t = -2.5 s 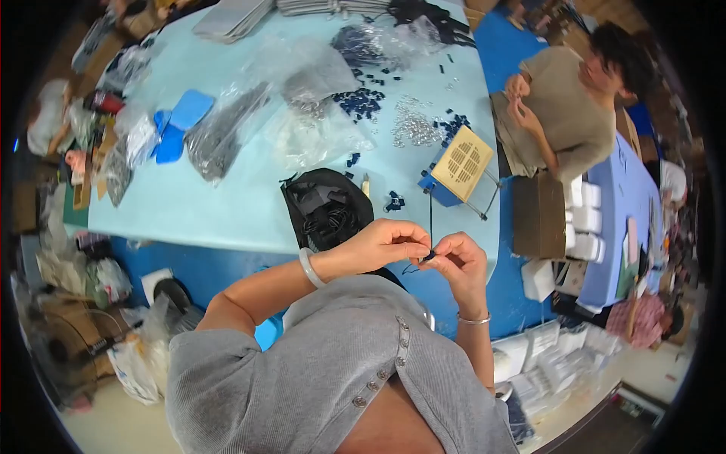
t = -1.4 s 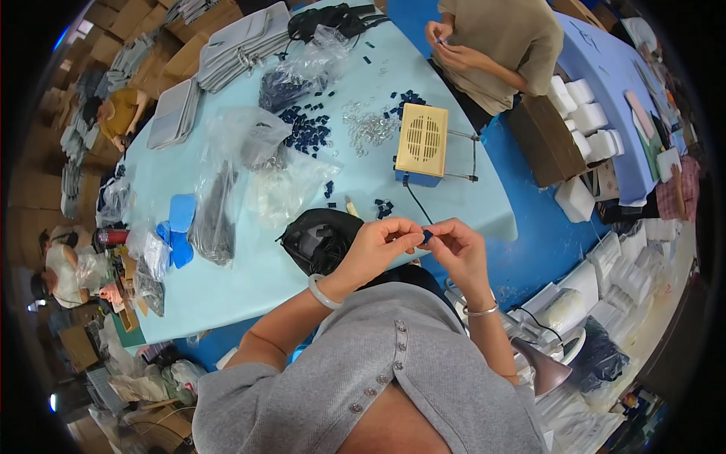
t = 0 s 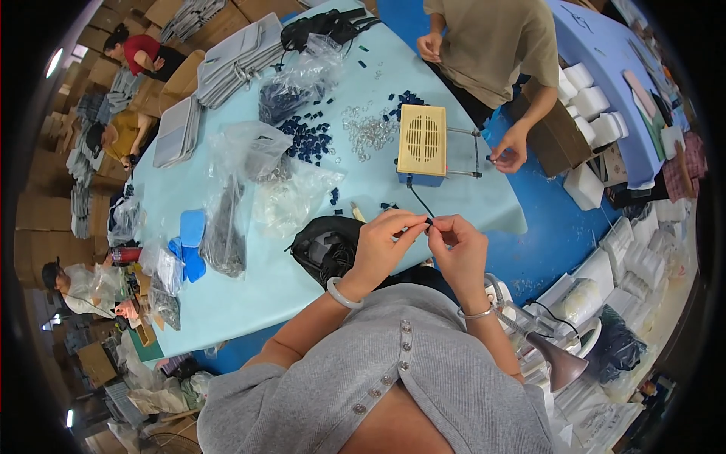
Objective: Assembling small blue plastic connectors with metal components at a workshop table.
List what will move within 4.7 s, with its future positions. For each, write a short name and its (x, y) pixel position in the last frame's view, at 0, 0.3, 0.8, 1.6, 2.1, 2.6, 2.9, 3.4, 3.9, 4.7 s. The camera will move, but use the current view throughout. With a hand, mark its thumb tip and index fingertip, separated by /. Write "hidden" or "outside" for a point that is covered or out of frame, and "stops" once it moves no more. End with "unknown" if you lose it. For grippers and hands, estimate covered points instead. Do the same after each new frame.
small dark blue connector with metal ring: (429, 222) (427, 226) (426, 236) (429, 236) (434, 241) (434, 241) (434, 239) (436, 239) (442, 225) (482, 160)
left hand: (420, 228)/(421, 216) (421, 231)/(424, 219) (421, 236)/(419, 232) (424, 238)/(425, 231) (428, 240)/(425, 238) (428, 236)/(427, 238) (428, 235)/(428, 238) (432, 238)/(428, 233) (435, 228)/(436, 225) (407, 237)/(409, 236)
right hand: (432, 229)/(434, 225) (432, 233)/(437, 228) (430, 238)/(435, 234) (434, 239)/(436, 236) (439, 238)/(438, 241) (443, 236)/(440, 240) (443, 235)/(441, 240) (444, 235)/(437, 236) (448, 226)/(447, 221) (485, 159)/(488, 155)

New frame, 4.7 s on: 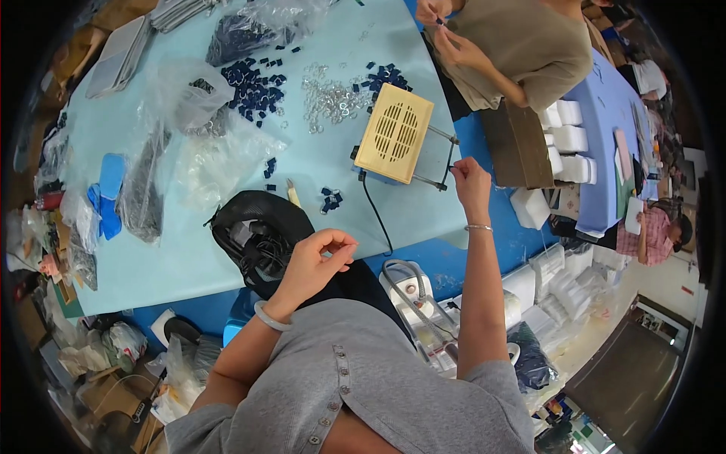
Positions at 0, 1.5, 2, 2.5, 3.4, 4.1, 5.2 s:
small dark blue connector with metal ring: (450, 168) (450, 171) (405, 213) (364, 235) (355, 263) (351, 288) (341, 266)
left hand: (352, 248)/(353, 245) (350, 249)/(353, 245) (381, 229)/(387, 207) (355, 241)/(355, 234) (343, 265)/(345, 260) (344, 296)/(342, 288) (332, 269)/(340, 256)
right hand: (454, 168)/(459, 166) (455, 170)/(457, 169) (411, 213)/(409, 204) (370, 237)/(372, 228) (356, 271)/(361, 265) (349, 296)/(356, 290) (348, 266)/(351, 264)

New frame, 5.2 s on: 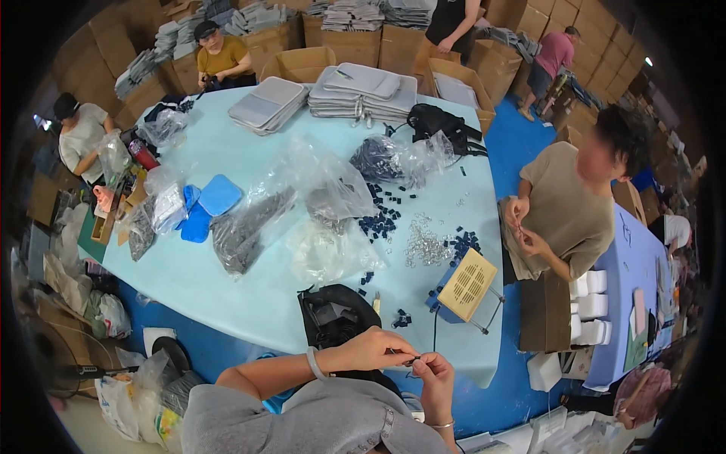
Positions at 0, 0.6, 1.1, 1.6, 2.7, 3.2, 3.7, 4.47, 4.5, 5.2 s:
small dark blue connector with metal ring: (413, 360) (417, 358) (421, 360) (416, 353) (422, 343) (423, 344) (421, 345) stops

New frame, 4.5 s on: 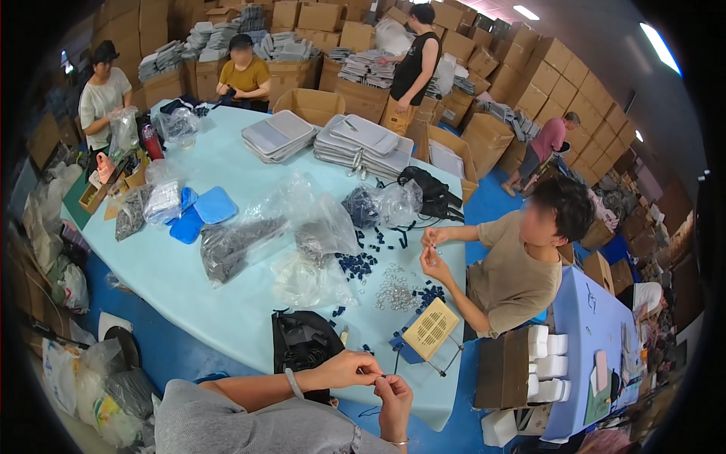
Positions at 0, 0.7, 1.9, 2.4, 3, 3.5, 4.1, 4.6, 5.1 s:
small dark blue connector with metal ring: (383, 376) (382, 378) (357, 317) (328, 303) (322, 297) (327, 300) (330, 305) (333, 310) (334, 319)
left hand: (375, 379)/(377, 374) (376, 378)/(376, 374) (337, 325)/(344, 315) (317, 324)/(322, 308) (314, 318)/(316, 302) (318, 320)/(320, 306) (324, 321)/(325, 312) (328, 327)/(328, 317) (322, 313)/(327, 322)
right hand: (380, 379)/(381, 380) (380, 380)/(382, 382) (365, 322)/(361, 323) (333, 306)/(331, 302) (329, 301)/(327, 298) (332, 306)/(331, 303) (336, 311)/(335, 307) (339, 315)/(338, 311) (341, 323)/(339, 321)

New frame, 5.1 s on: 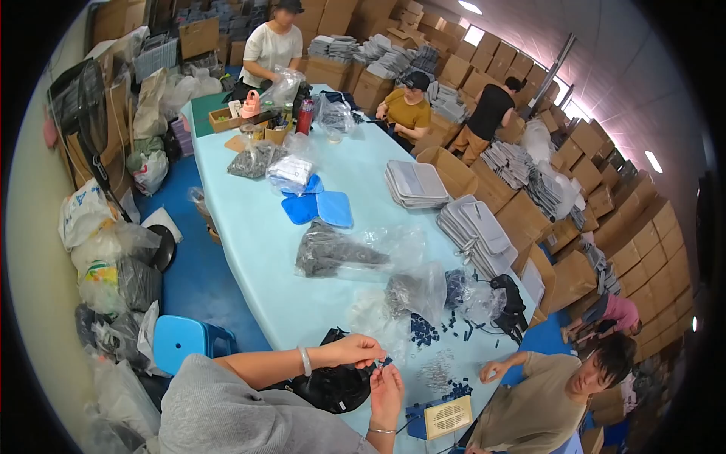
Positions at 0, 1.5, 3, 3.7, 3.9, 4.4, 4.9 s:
small dark blue connector with metal ring: (387, 361) (379, 369) (355, 328) (364, 378) (366, 382) stops
left hand: (383, 351)/(380, 360) (377, 370)/(378, 368) (349, 325)/(355, 325) (360, 373)/(365, 375) (363, 378)/(367, 380) unknown
right hand: (389, 368)/(387, 365) (380, 376)/(379, 373) (358, 329)/(356, 329) (366, 378)/(365, 377) (369, 384)/(367, 383) stops

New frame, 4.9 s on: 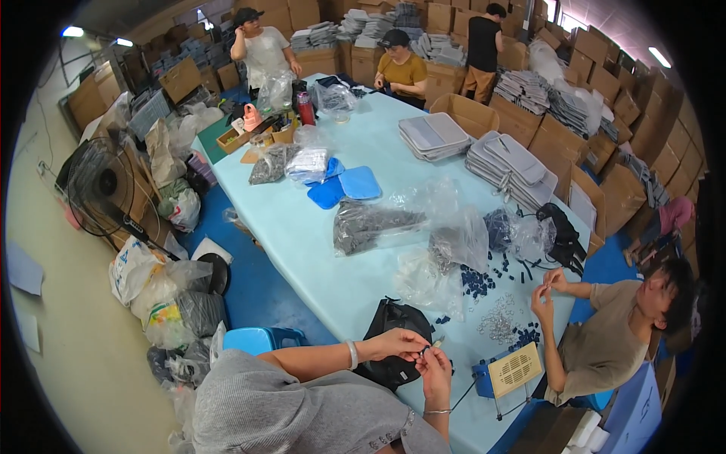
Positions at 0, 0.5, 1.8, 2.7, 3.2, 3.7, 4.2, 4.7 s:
small dark blue connector with metal ring: (425, 350) (424, 347) (426, 349) (427, 336) (425, 338) (419, 335) (410, 323) (402, 321)
right hand: (430, 350)/(428, 350) (426, 349)/(426, 347) (430, 351)/(427, 349) (429, 342)/(425, 341) (421, 343)/(422, 341) (421, 336)/(420, 338) (413, 327)/(415, 325) (403, 323)/(405, 322)

